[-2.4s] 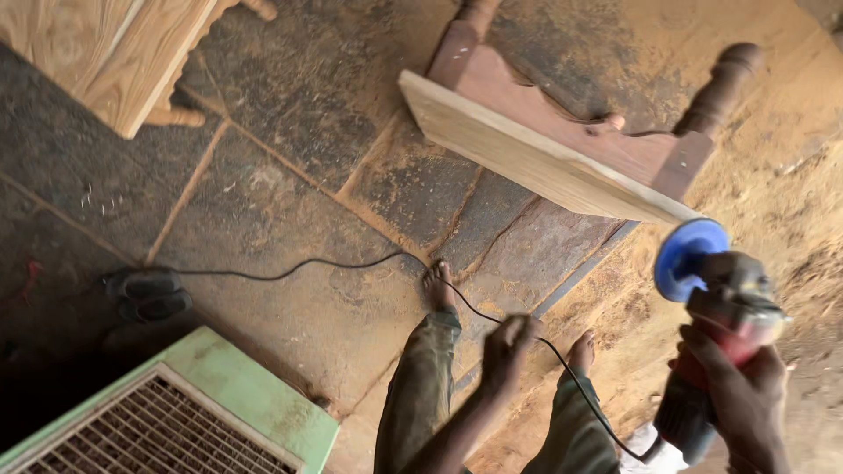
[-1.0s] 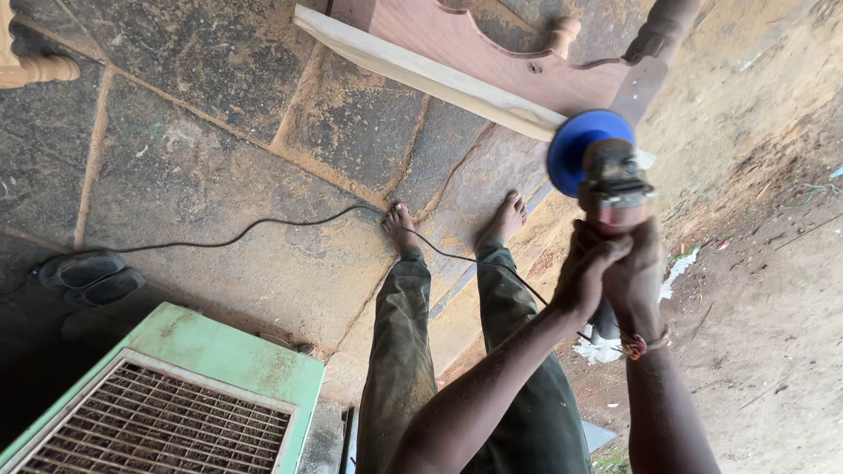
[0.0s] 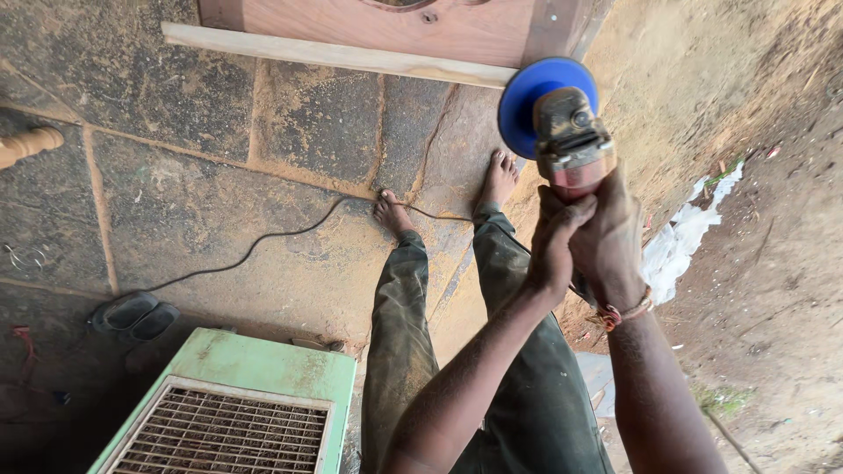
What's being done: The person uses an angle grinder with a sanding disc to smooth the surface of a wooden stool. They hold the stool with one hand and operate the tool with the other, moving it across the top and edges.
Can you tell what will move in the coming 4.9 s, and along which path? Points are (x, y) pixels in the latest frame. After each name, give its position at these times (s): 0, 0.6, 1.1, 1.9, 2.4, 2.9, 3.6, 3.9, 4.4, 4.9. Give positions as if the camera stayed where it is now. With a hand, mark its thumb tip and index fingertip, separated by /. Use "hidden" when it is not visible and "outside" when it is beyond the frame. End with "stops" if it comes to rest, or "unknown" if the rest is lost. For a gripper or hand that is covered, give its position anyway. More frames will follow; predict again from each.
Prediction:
red angle grinder with blue sanding disc: (576, 161) (654, 155) (635, 144) (624, 135) (627, 143) (589, 156) (633, 146) (653, 171) (601, 154) (632, 139)
left hand: (580, 209)/(583, 192) (672, 202)/(638, 189) (655, 182)/(618, 174) (647, 177)/(608, 170) (658, 187)/(604, 180) (620, 204)/(601, 179) (618, 199)/(583, 171) (628, 218)/(604, 186) (604, 203)/(582, 181) (640, 190)/(616, 163)
right hand: (543, 190)/(588, 167) (624, 181)/(653, 162) (605, 167)/(636, 145) (594, 164)/(617, 141) (600, 173)/(605, 170) (591, 195)/(612, 187) (640, 187)/(662, 150) (649, 206)/(694, 176) (590, 181)/(603, 177) (604, 165)/(640, 146)

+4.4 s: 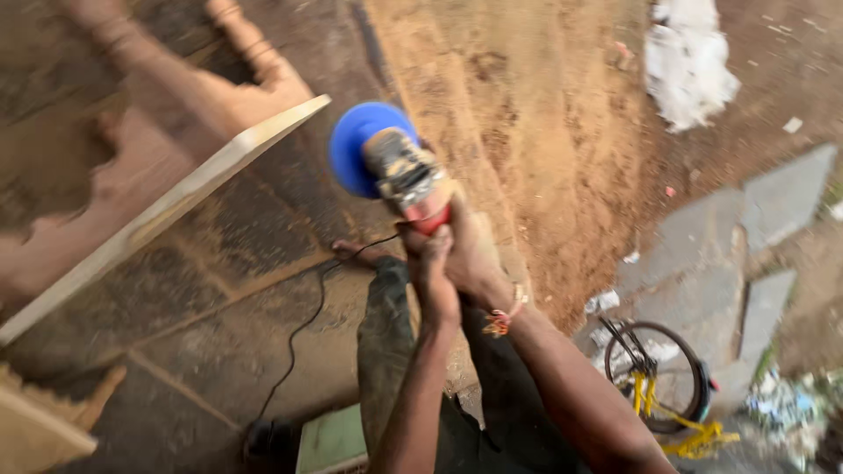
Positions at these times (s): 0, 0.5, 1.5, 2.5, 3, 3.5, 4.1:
red angle grinder with blue sanding disc: (415, 190) (413, 175) (447, 170) (435, 162) (417, 173) (447, 150) (439, 156)
left hand: (441, 232)/(430, 210) (441, 219)/(429, 191) (482, 201)/(446, 195) (479, 187)/(442, 191) (453, 206)/(452, 189) (481, 179)/(457, 180) (475, 187)/(458, 181)
right hand: (405, 230)/(434, 204) (399, 217)/(430, 171) (433, 205)/(445, 185) (424, 202)/(437, 173) (404, 215)/(433, 174) (434, 184)/(450, 171) (423, 192)/(444, 163)

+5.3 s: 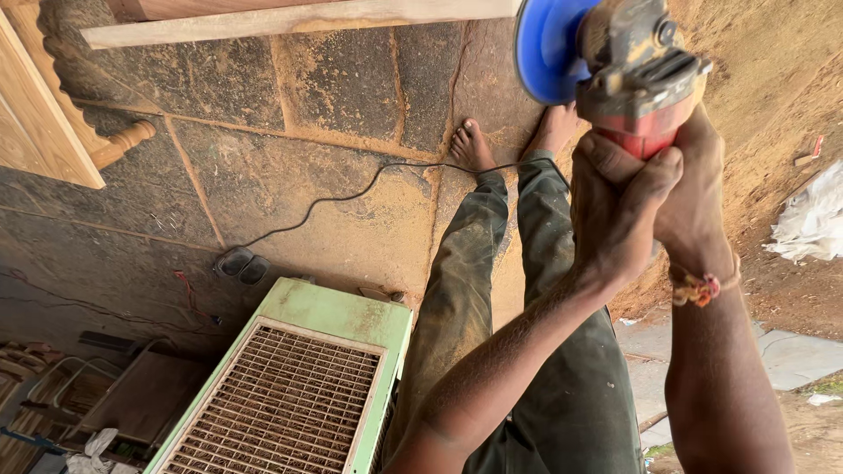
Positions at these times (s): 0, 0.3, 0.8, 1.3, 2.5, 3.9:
red angle grinder with blue sanding disc: (637, 100) (630, 122) (639, 133) (483, 129) (558, 124) (646, 156)
left hand: (672, 161)/(635, 143) (652, 189)/(634, 164) (651, 207)/(657, 199) (519, 199)/(518, 150) (594, 195)/(595, 164) (574, 235)/(582, 217)
right hand: (594, 141)/(639, 108) (583, 161)/(641, 123) (579, 171)/(645, 132) (497, 178)/(532, 137) (537, 170)/(595, 127) (606, 198)/(626, 152)

